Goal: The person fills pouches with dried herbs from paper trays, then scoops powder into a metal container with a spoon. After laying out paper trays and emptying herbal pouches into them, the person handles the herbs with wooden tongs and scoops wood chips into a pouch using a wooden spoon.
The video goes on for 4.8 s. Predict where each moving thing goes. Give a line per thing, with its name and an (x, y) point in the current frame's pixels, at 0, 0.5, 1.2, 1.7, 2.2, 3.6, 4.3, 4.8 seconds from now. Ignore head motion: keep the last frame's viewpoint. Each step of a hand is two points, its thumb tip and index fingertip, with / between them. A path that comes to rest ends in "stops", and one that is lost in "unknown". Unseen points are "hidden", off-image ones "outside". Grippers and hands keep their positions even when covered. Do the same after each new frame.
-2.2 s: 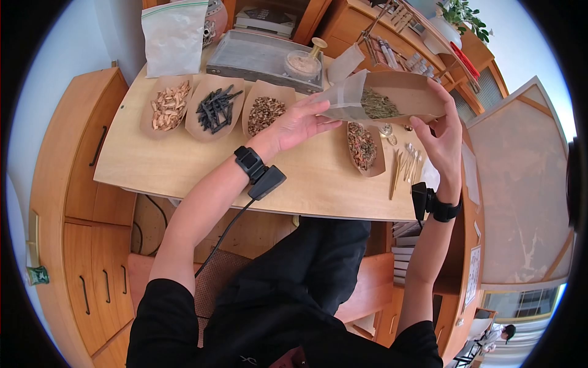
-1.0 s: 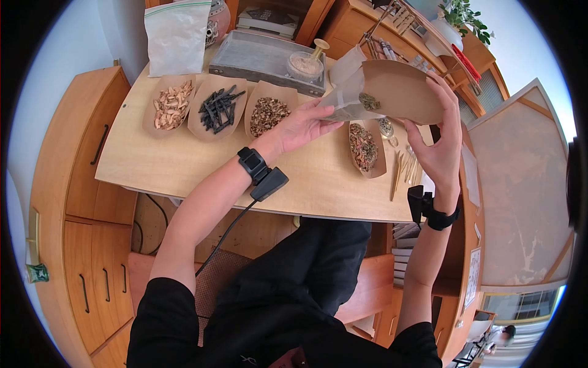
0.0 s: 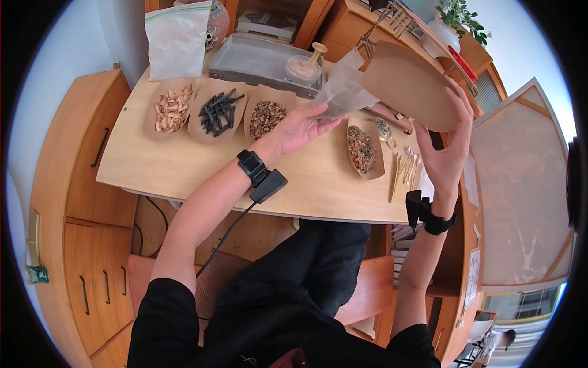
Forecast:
paper tray for green herbs: (410, 86) (401, 131) (327, 150) (321, 151) stops
translucent pouch for green herbs: (344, 90) (328, 79) (303, 52) (300, 48) (310, 52) (283, 25) (257, 37) (255, 36)
left hand: (325, 105)/(337, 101) (309, 84)/(330, 87) (295, 69)/(306, 69) (284, 53)/(295, 60) (291, 48)/(305, 58) (264, 22)/(260, 28) (246, 32)/(243, 37) (241, 33)/(237, 33)
right hand: (417, 122)/(440, 90) (407, 162)/(429, 154) (326, 183)/(366, 176) (317, 196)/(347, 174) (353, 188)/(373, 173) (375, 158)/(382, 145) (360, 189)/(367, 178) (363, 188)/(369, 177)

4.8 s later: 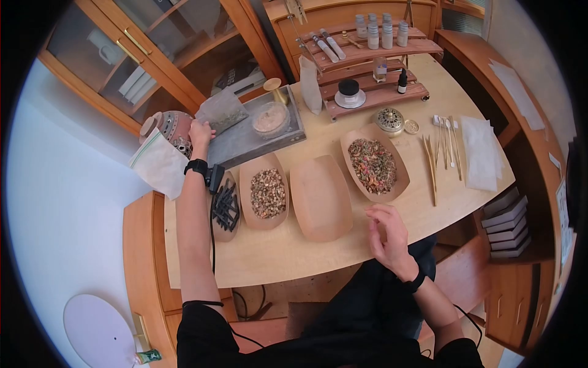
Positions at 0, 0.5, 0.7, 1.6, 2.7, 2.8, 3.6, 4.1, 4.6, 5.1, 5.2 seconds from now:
paper tray of black sticks: (225, 206) (225, 206) (225, 206) (206, 206) (178, 225) stops
left hand: (206, 121)/(205, 122) (201, 145)/(202, 144) (201, 189)/(200, 195) (194, 238)/(203, 247) (173, 248)/(178, 257) (173, 245)/(178, 256) (232, 220)/(240, 233) (286, 166)/(291, 175) (251, 160)/(268, 164) (256, 164)/(273, 169) (257, 165)/(273, 169)
right hand: (375, 222)/(371, 212) (374, 223)/(371, 213) (375, 223)/(373, 213) (373, 225)/(367, 222) (371, 225)/(364, 221) (371, 225)/(365, 221) (366, 231)/(362, 223) (348, 235)/(348, 229) (351, 227)/(348, 211) (354, 234)/(347, 222) (363, 234)/(357, 222)

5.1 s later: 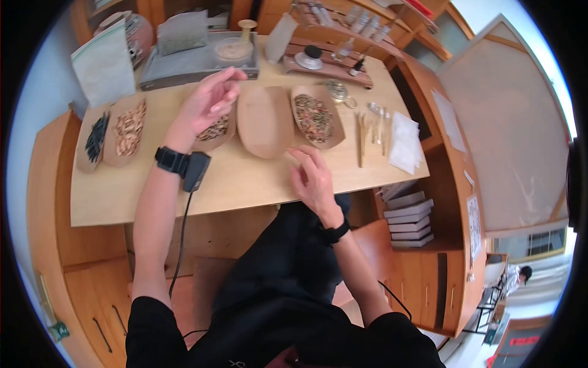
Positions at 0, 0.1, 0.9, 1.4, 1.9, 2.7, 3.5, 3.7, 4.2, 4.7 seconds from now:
translucent pouch for brown herb pieces: (405, 143) (405, 143) (405, 143) (408, 141) (371, 126) (288, 164) (279, 159) (269, 167) (256, 179) (254, 178)
left hand: (228, 70)/(242, 79) (229, 70)/(243, 79) (228, 70)/(242, 77) (230, 72)/(244, 78) (240, 76)/(257, 87) (267, 118)/(292, 131) (272, 137)/(275, 141) (273, 145)/(277, 147) (276, 154)/(274, 156) (275, 154)/(271, 154)
right hand: (294, 168)/(292, 152) (304, 168)/(303, 153) (414, 167)/(420, 169) (424, 149)/(426, 147) (392, 98)/(395, 86) (242, 194)/(227, 176) (334, 137)/(336, 121) (312, 149)/(312, 134) (302, 155)/(308, 142) (300, 153)/(306, 147)

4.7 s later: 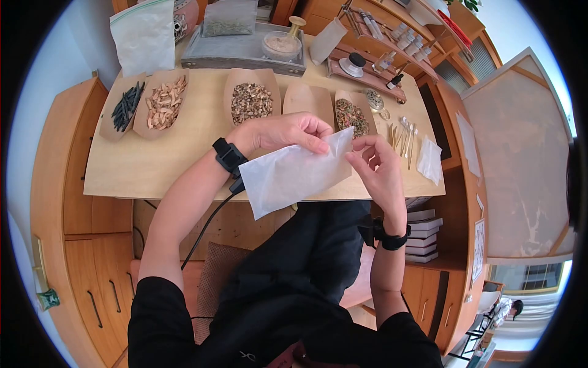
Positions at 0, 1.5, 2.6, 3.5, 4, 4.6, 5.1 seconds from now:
paper tray for green herbs: (309, 103) (309, 103) (309, 103) (309, 103) (309, 103) (309, 103) (324, 113)
translucent pouch for brown herb pieces: (296, 173) (373, 79) (298, 77) (281, 69) (274, 62) (226, 57) (219, 58)
left hand: (328, 152)/(322, 153) (319, 100)/(334, 109) (258, 50)/(316, 56) (273, 56)/(313, 62) (260, 47)/(296, 52) (213, 42)/(247, 38) (202, 46)/(236, 40)
right hand: (348, 155)/(353, 151) (433, 126)/(427, 124) (298, 134)/(302, 107) (300, 123)/(302, 110) (297, 129)/(301, 112) (293, 131)/(294, 120) (301, 149)/(304, 135)

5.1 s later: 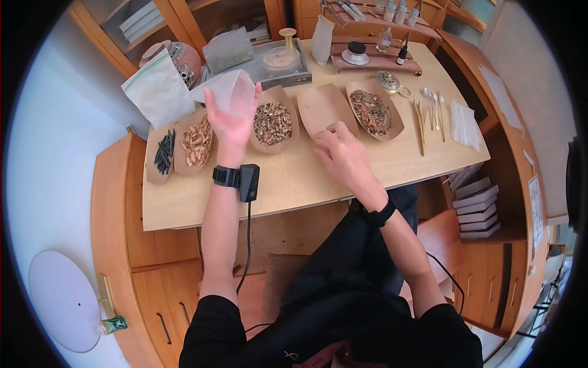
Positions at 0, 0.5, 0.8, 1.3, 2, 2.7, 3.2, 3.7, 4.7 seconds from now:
paper tray for green herbs: (327, 112) (293, 135) stops
translucent pouch for brown herb pieces: (227, 92) (223, 92) (220, 91) (223, 93) (222, 94) (242, 92) (242, 93) (242, 91) (242, 82)
paper tray of brown herb pieces: (273, 122) (273, 123) (282, 147) (287, 155) (294, 154) (316, 110) (315, 108) (308, 112) (321, 97)
left hand: (204, 91)/(231, 74) (199, 91)/(224, 75) (197, 92)/(221, 75) (200, 91)/(222, 76) (200, 90)/(222, 76) (222, 85)/(253, 73) (226, 85)/(256, 73) (237, 86)/(266, 76) (251, 95)/(279, 76)
right hand: (321, 151)/(319, 138) (287, 168)/(285, 152) (312, 190)/(311, 175) (299, 192)/(315, 160) (311, 187)/(328, 158) (337, 148)/(357, 115) (336, 145)/(354, 109) (330, 145)/(343, 109) (344, 127)/(357, 94)

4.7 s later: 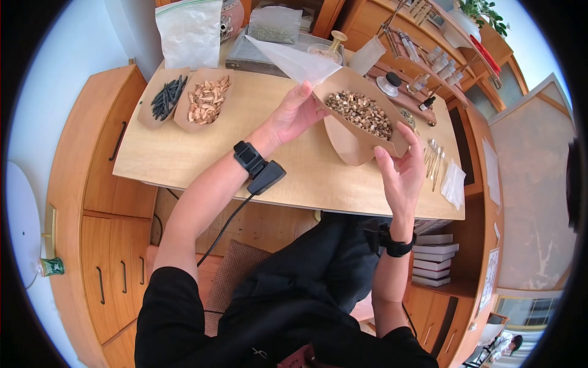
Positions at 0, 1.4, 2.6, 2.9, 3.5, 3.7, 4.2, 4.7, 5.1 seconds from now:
translucent pouch for brown herb pieces: (299, 63) (293, 76) (291, 79) (290, 79) (292, 79) (293, 80) (291, 80) (290, 82) (288, 85)
paper tray of brown herb pieces: (361, 112) (363, 99) (361, 89) (360, 88) (362, 86) (362, 85) (361, 82) (361, 80) (359, 77)
right hand: (376, 149)/(398, 126) (387, 128)/(406, 97) (390, 113)/(406, 79) (390, 111)/(406, 77) (391, 106)/(408, 73) (390, 104)/(406, 71) (389, 99)/(403, 65) (388, 96)/(401, 62) (387, 89)/(398, 57)

